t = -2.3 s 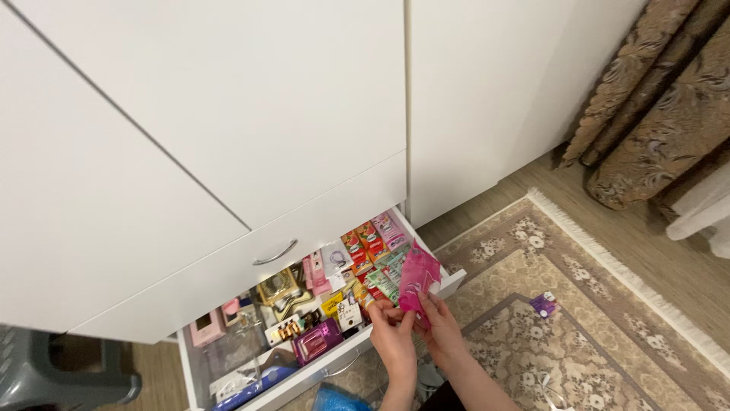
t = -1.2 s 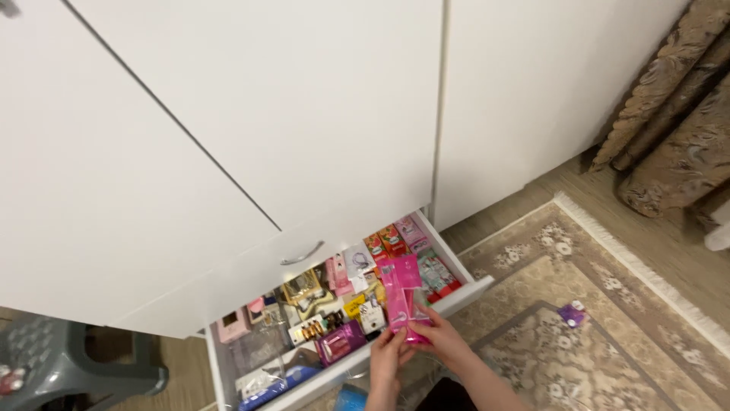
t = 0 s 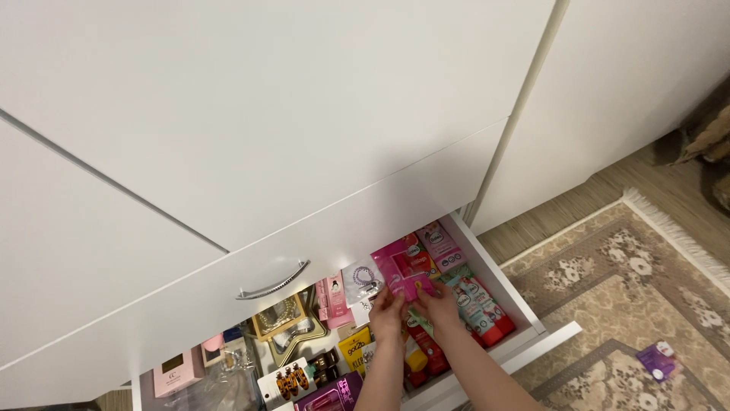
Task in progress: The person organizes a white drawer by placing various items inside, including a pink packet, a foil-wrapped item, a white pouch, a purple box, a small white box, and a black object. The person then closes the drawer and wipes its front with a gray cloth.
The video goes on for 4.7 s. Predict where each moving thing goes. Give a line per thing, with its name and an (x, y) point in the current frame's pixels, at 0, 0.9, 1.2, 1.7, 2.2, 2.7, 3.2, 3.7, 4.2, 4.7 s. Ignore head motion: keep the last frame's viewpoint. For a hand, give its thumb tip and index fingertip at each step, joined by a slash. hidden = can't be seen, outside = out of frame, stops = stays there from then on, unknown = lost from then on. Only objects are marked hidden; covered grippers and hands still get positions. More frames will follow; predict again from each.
bright pink packet: (401, 271) (404, 248) stops
foil-wrapped red rose: hidden hidden outside outside outside outside outside outside (422, 388) (283, 346)
left hand: (401, 293)/(390, 283) (488, 323)/(460, 290) outside/(648, 410) outside outside outside outside outside (366, 409)/(353, 380) (218, 381)/(211, 370)
right hand: (419, 290)/(430, 281) (480, 306)/(478, 284) outside/(664, 410) outside outside outside outside outside outside/(540, 395) (402, 316)/(400, 309)

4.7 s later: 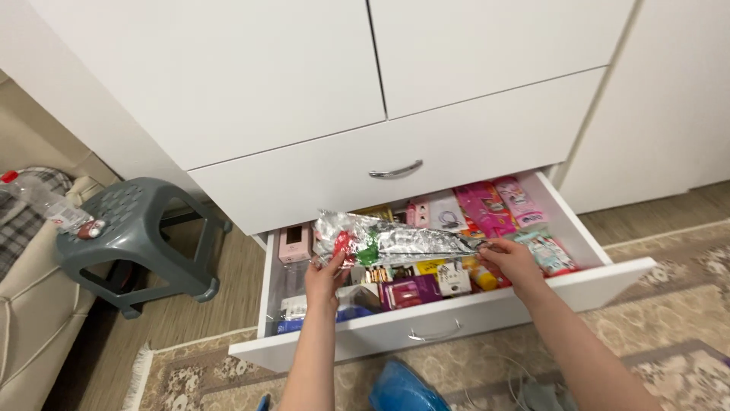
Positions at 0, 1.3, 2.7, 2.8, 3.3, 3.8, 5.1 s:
foil-wrapped red rose: (388, 244) (390, 268) (396, 266) stops
coiled white cable: (502, 386) (502, 386) (502, 386) (502, 386) (502, 386) (535, 390) (572, 330)
left hand: (341, 253)/(334, 250) (378, 282)/(369, 262) (536, 319)/(534, 291) (548, 333)/(546, 311) (532, 402)/(500, 376) (527, 399)/(522, 389) (528, 321)/(521, 309)
right hand: (483, 250)/(481, 248) (441, 274)/(444, 254) (539, 290)/(537, 273) (569, 303)/(565, 288) (584, 365)/(582, 350) (576, 385)/(560, 355) (612, 302)/(588, 289)

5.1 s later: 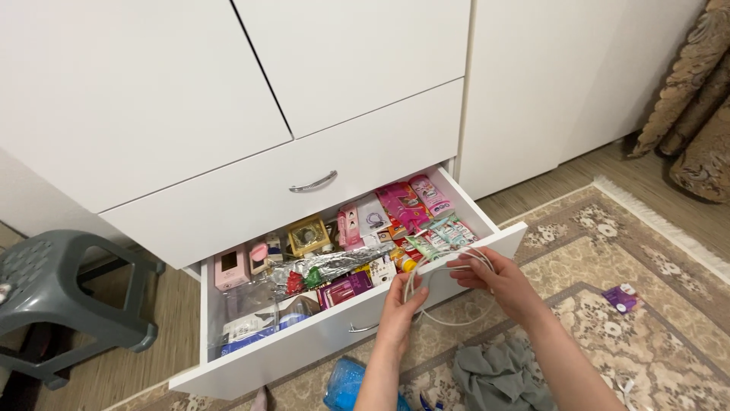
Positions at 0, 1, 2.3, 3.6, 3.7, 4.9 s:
coiled white cable: (451, 288) (372, 239) (373, 233) (363, 221) (362, 221) (363, 228)
left hand: (424, 290)/(420, 281) (345, 237)/(344, 234) (361, 264)/(368, 247) (352, 248)/(345, 224) (353, 254)/(343, 225) (393, 257)/(377, 227)
right hand: (475, 259)/(461, 253) (395, 217)/(393, 212) (380, 241)/(385, 219) (385, 228)/(384, 217) (387, 231)/(384, 219) (398, 254)/(394, 239)

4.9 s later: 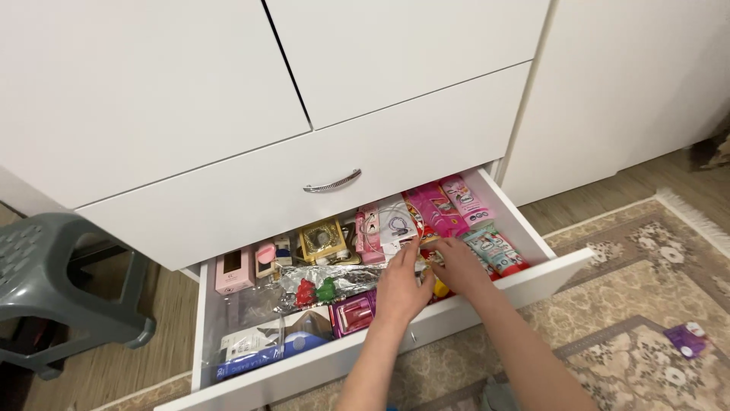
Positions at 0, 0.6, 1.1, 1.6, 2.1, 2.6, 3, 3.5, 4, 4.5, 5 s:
thin white makeup brush: hidden hidden hidden (459, 342) (497, 393) (499, 335) (380, 289) (313, 280) (294, 274) (296, 270) (296, 267)
left hand: (431, 275)/(415, 236) (459, 372)/(451, 374) (457, 369)/(451, 338) (450, 362)/(450, 350) outside/(469, 410) (458, 366)/(463, 356) (340, 319)/(342, 308) (307, 309)/(306, 301) (301, 295)/(297, 292) (297, 291)/(298, 288) (305, 288)/(298, 285)
right hand: (433, 266)/(429, 248) (477, 356)/(473, 348) (473, 376)/(460, 346) (471, 370)/(468, 362) (494, 391)/(490, 388) (540, 325)/(542, 309) (428, 284)/(427, 266) (317, 299)/(316, 280) (310, 296)/(312, 285) (308, 300)/(314, 292) (310, 301)/(314, 294)

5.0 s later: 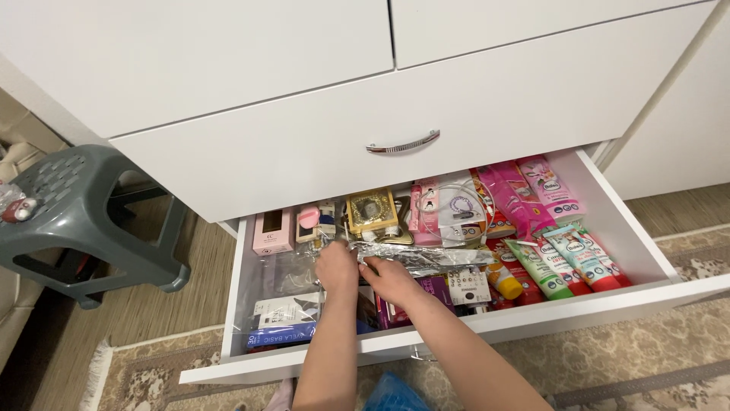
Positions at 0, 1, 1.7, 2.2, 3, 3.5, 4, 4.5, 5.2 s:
left hand: (355, 252)/(347, 248) outside/(683, 380) outside outside outside outside outside outside/(614, 384) outside/(600, 378)
right hand: (361, 267)/(364, 261) outside/(693, 390) outside outside outside outside outside outside outside

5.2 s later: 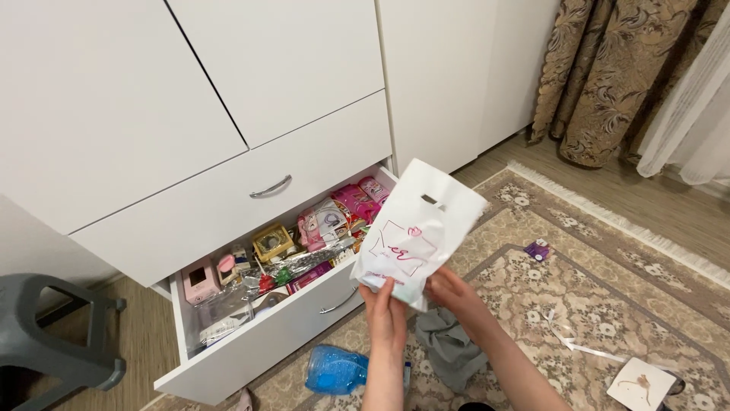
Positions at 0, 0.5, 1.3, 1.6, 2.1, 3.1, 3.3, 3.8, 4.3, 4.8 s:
white plastic bag with pink logo: (417, 234) (419, 230) (402, 224) (404, 232) (419, 224) (388, 211) (390, 215) (388, 226) (354, 234) (367, 202)
left hand: (389, 280)/(368, 266) (386, 287)/(380, 270) (369, 230)/(368, 217) (365, 231)/(372, 221) (350, 225)/(357, 221) (367, 218)/(365, 212) (365, 224)/(365, 217) (351, 214)/(362, 224) (339, 243)/(338, 237) (363, 214)/(355, 218)
right hand: (435, 282)/(427, 268) (436, 248)/(433, 239) (428, 212)/(421, 199) (429, 209)/(419, 202) (439, 198)/(434, 196) (411, 208)/(408, 195) (412, 208)/(404, 199) (409, 220)/(414, 226) (405, 207)/(398, 208) (365, 214)/(366, 199)

